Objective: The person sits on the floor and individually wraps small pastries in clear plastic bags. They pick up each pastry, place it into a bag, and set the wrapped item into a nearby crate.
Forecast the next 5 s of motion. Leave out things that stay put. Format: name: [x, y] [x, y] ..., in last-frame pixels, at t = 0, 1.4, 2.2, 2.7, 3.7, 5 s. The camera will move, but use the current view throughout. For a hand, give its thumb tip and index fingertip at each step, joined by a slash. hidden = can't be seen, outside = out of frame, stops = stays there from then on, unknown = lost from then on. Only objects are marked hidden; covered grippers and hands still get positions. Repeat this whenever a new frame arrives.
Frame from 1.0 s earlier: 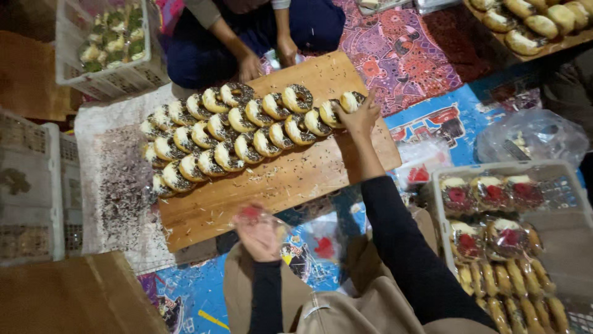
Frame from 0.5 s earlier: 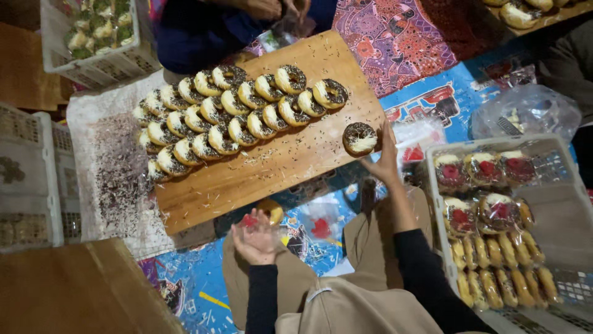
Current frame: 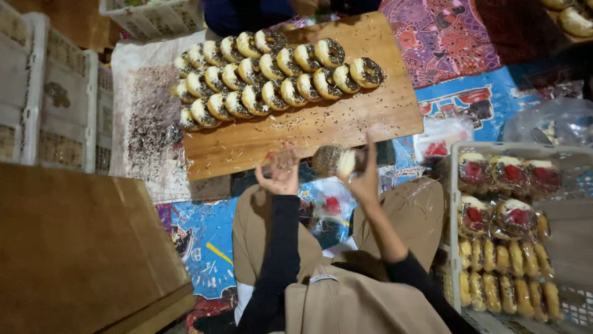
chocolate and cheese donut: [334, 161] [309, 200] [343, 236] [315, 205] [283, 185] [283, 175]
clear plastic bag with red logo: [279, 165] [292, 194] [344, 231] [323, 214] [281, 188] [283, 176]
chocolate and cheese donut: [366, 72] [366, 72] [366, 72] [366, 72] [366, 72] [380, 78]
clear plastic bag with red logo: hidden hidden hidden hidden [326, 202] [255, 192]
left hand: [256, 163]/[270, 150] [286, 202]/[292, 173] [333, 212]/[326, 209] [311, 223]/[309, 216] [270, 181]/[266, 179] [234, 183]/[244, 178]
right hand: [332, 170]/[372, 130] [305, 213]/[341, 162] [353, 211]/[351, 170] [339, 196]/[338, 187] [329, 182]/[333, 175] [365, 79]/[414, 51]

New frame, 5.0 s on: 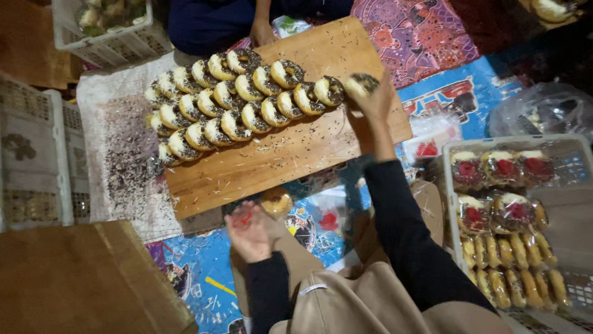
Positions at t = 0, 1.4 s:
chocolate and cheese donut: [361, 88] [294, 238]
clear plastic bag with red logo: [248, 224] [288, 231]
left hand: [225, 218]/[235, 211] [276, 232]/[269, 200]
right hand: [346, 92]/[392, 58] [307, 251]/[313, 203]

